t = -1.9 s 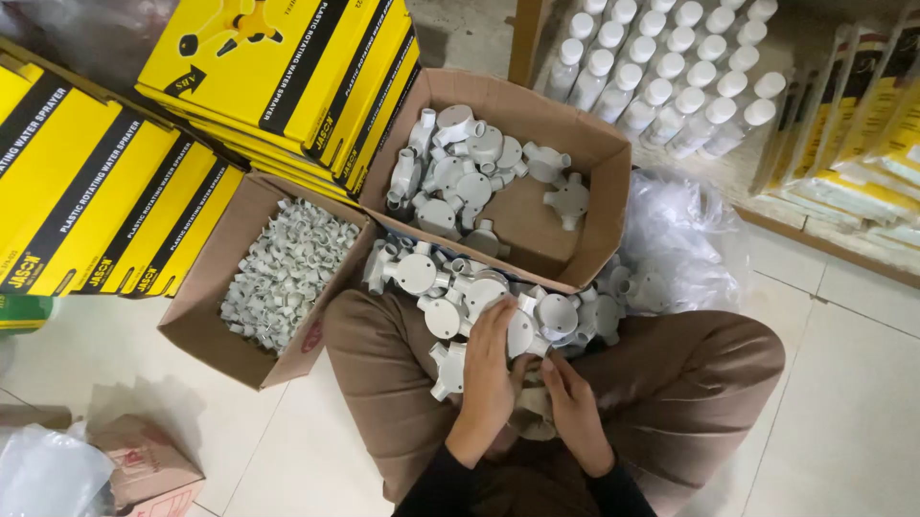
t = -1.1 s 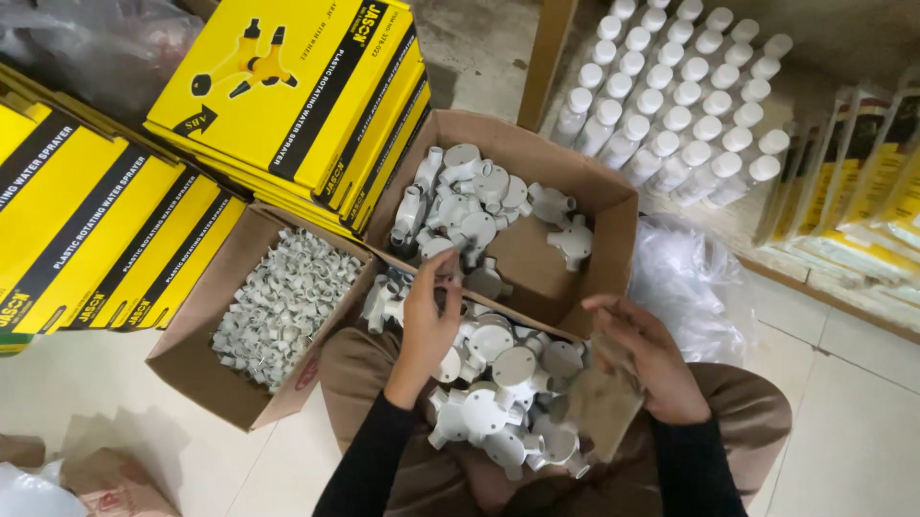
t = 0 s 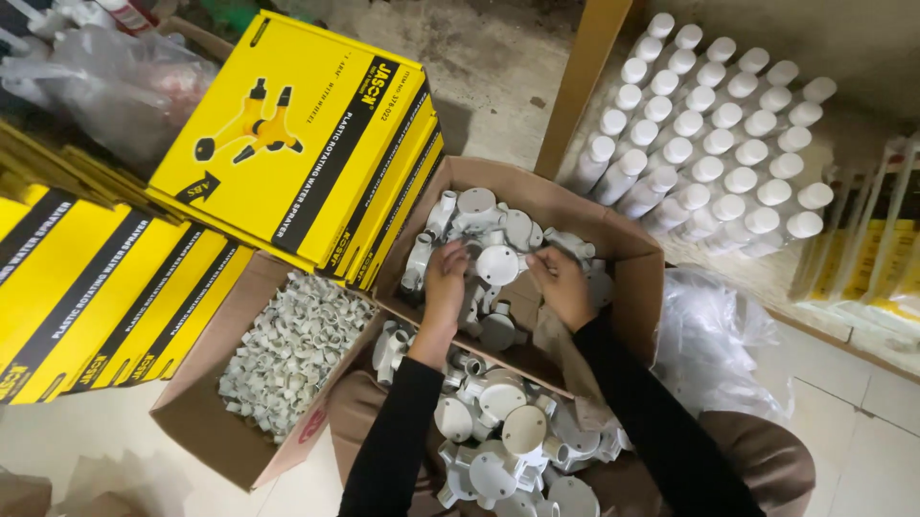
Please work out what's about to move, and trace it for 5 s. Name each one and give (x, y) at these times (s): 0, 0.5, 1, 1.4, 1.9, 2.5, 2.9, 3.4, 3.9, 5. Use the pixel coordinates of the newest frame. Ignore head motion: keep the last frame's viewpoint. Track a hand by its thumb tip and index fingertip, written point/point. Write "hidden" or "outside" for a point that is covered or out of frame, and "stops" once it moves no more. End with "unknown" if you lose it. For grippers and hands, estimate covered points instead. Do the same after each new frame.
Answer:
beige wiping cloth: (566, 359) outside outside outside outside outside outside outside outside outside
white round junction box: (497, 266) (574, 507) outside outside outside outside outside outside outside outside
left hand: (462, 261)/(461, 241) outside/(577, 410) outside outside outside outside outside outside outside outside
right hand: (530, 259)/(533, 268) (637, 444)/(642, 433) outside outside outside outside outside outside outside outside

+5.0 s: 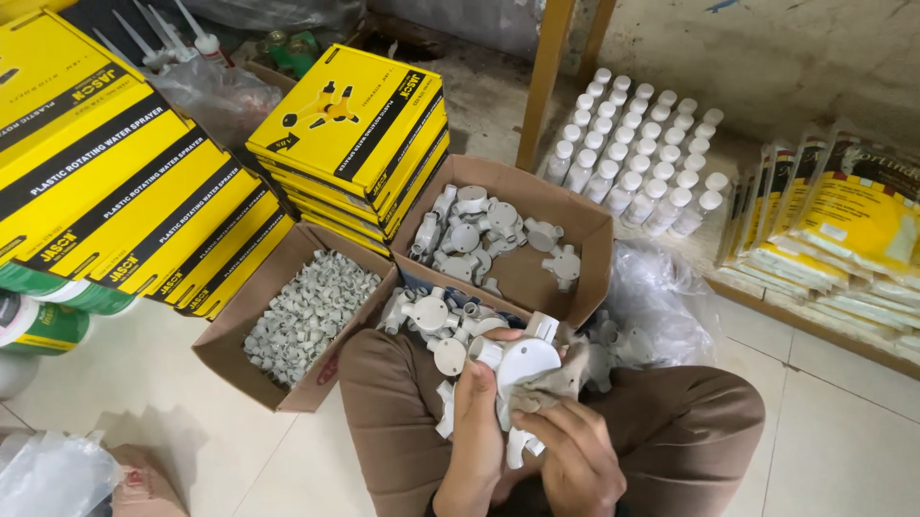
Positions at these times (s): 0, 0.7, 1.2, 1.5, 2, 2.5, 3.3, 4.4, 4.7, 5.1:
beige wiping cloth: (546, 388) (548, 392) (551, 393) (572, 445) (577, 414) (575, 434) (584, 392) (551, 393) (568, 405) (537, 412)
white round junction box: (526, 371) (530, 361) (509, 361) (537, 402) (534, 384) (540, 395) (540, 406) (541, 393) (540, 409) (539, 385)
left hand: (475, 368)/(518, 339) (478, 361)/(519, 327) (502, 355)/(501, 314) (538, 392)/(535, 353) (508, 366)/(555, 325) (506, 378)/(562, 344) (506, 381)/(534, 367) (506, 364)/(537, 359) (509, 377)/(537, 368) (494, 356)/(524, 345)
right hand: (542, 420)/(517, 415) (571, 416)/(537, 406) (543, 407)/(541, 398) (595, 378)/(579, 379) (561, 419)/(562, 419) (604, 416)/(607, 415) (564, 388)/(575, 377) (531, 404)/(545, 395) (562, 385)/(580, 377) (528, 422)/(529, 419)

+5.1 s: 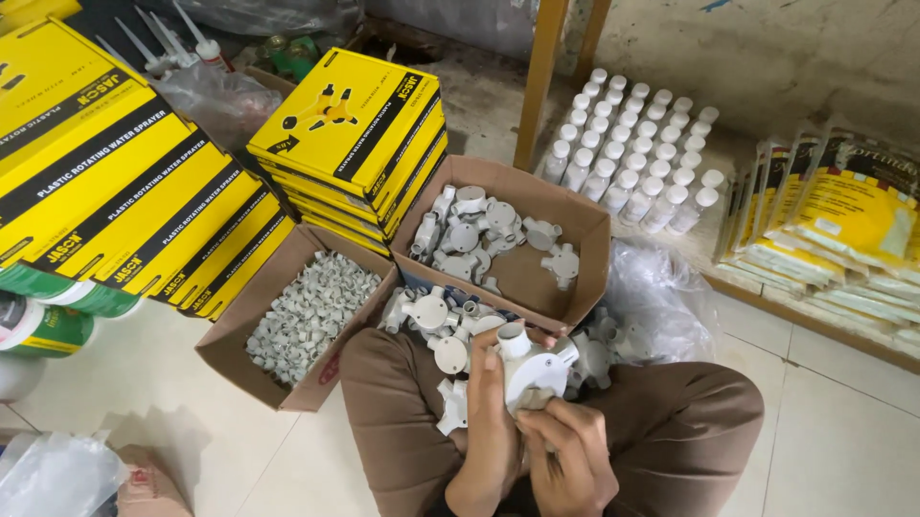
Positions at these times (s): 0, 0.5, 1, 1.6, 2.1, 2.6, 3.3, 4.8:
beige wiping cloth: (532, 405) (518, 409) (539, 413) (567, 422) (510, 467) (559, 362) (544, 381) (559, 377)
white round junction box: (533, 379) (520, 379) (511, 383) (527, 405) (516, 376) (518, 391) (513, 399) (512, 389)
left hand: (488, 351)/(518, 340) (468, 352)/(507, 340) (463, 361)/(491, 337) (482, 377)/(509, 357) (489, 415)/(509, 340) (529, 390)/(519, 366) (521, 397)/(508, 371) (519, 388)/(500, 349)
right hand: (523, 415)/(524, 412) (510, 420)/(507, 413) (532, 410)/(531, 408) (570, 388)/(572, 382) (514, 427)/(517, 414) (539, 409)/(539, 388) (550, 402)/(528, 398) (565, 402)/(564, 351)

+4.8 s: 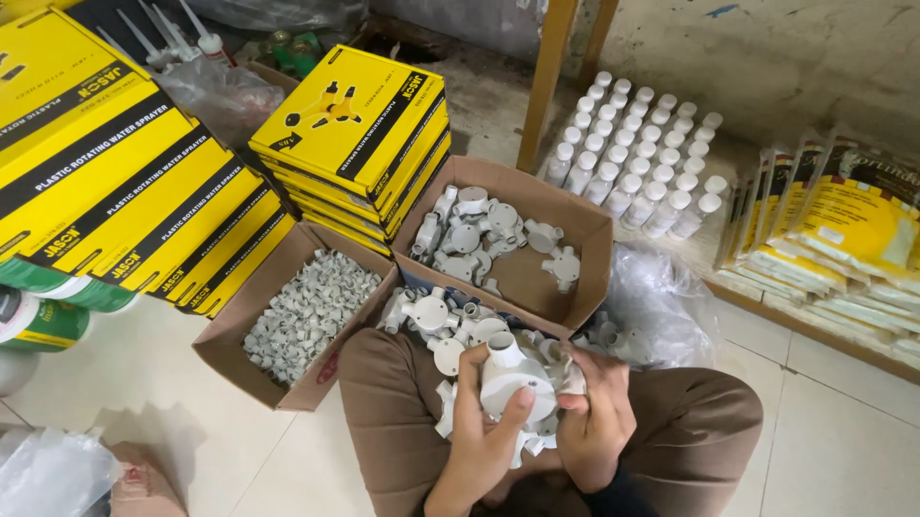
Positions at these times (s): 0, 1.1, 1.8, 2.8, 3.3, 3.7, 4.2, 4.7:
beige wiping cloth: (566, 379) (536, 457) (561, 427) (545, 378) (555, 379) (566, 388) (587, 366) (537, 444)
white round junction box: (517, 391) (520, 384) (484, 368) (519, 388) (539, 403) (543, 404) (546, 400) (518, 378)
left hand: (525, 390)/(506, 350) (520, 405)/(505, 362) (475, 398)/(458, 347) (515, 390)/(516, 361) (536, 417)/(533, 393) (548, 419)/(539, 391) (540, 422)/(534, 395) (495, 366)/(490, 350)
right hand: (573, 405)/(571, 353) (583, 374)/(549, 375) (631, 410)/(621, 388) (559, 375)/(522, 366) (578, 411)/(575, 402) (601, 403)/(584, 394) (621, 376)/(625, 375) (542, 388)/(522, 372)

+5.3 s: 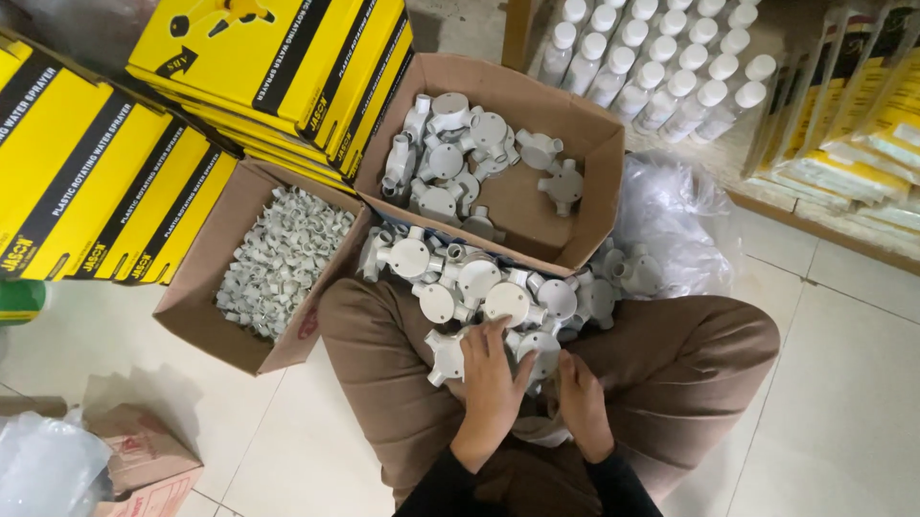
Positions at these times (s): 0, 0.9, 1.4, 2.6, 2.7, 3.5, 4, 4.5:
beige wiping cloth: (542, 419) (578, 300) (553, 282) (660, 307) (701, 346) (618, 422) (617, 420) (621, 390)
white round junction box: (536, 353) (526, 335) hidden hidden hidden hidden hidden hidden
white round junction box: (437, 205) (437, 205) (449, 217) (563, 285) (580, 314) (577, 346) (577, 344) (582, 363)
left hand: (535, 349)/(510, 319) (432, 218)/(429, 200) (428, 196)/(429, 188) (510, 261)/(551, 224) (515, 278)/(584, 263) (506, 327)/(580, 299) (503, 333)/(573, 305) (508, 371)/(578, 319)
right hand: (566, 357)/(563, 382) (556, 235)/(542, 243) (466, 211)/(459, 190) (720, 244)/(735, 237) (771, 304)/(769, 310) (634, 341)/(632, 335) (629, 352)/(627, 337) (616, 349)/(625, 346)

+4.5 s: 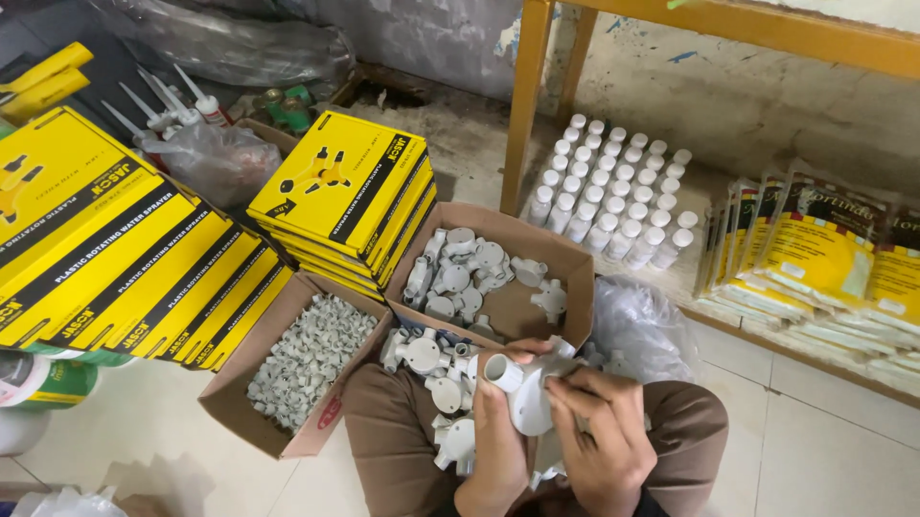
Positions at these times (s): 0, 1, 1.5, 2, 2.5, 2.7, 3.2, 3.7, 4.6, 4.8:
beige wiping cloth: (555, 409) (546, 388) (549, 393) (550, 428) (554, 379) (546, 427) (542, 431) (543, 425) (530, 414) (548, 372)
white round junction box: (533, 396) (527, 397) (514, 389) (515, 390) (511, 381) (514, 384) (515, 389) (520, 395) (510, 382) (524, 393)
left hand: (485, 390)/(528, 365) (481, 392)/(529, 367) (459, 380)/(507, 359) (459, 378)/(510, 360) (458, 371)/(504, 352) (454, 370)/(509, 355) (461, 375)/(511, 362) (463, 378)/(515, 366) (453, 379)/(503, 355) (480, 384)/(540, 357)
right hand: (552, 385)/(555, 380) (530, 406)/(539, 398) (542, 381)/(541, 373) (553, 378)/(552, 370) (545, 390)/(547, 379) (551, 383)/(552, 375) (556, 380)/(556, 374) (558, 378)/(556, 375) (527, 403)/(528, 397) (537, 385)/(541, 379)

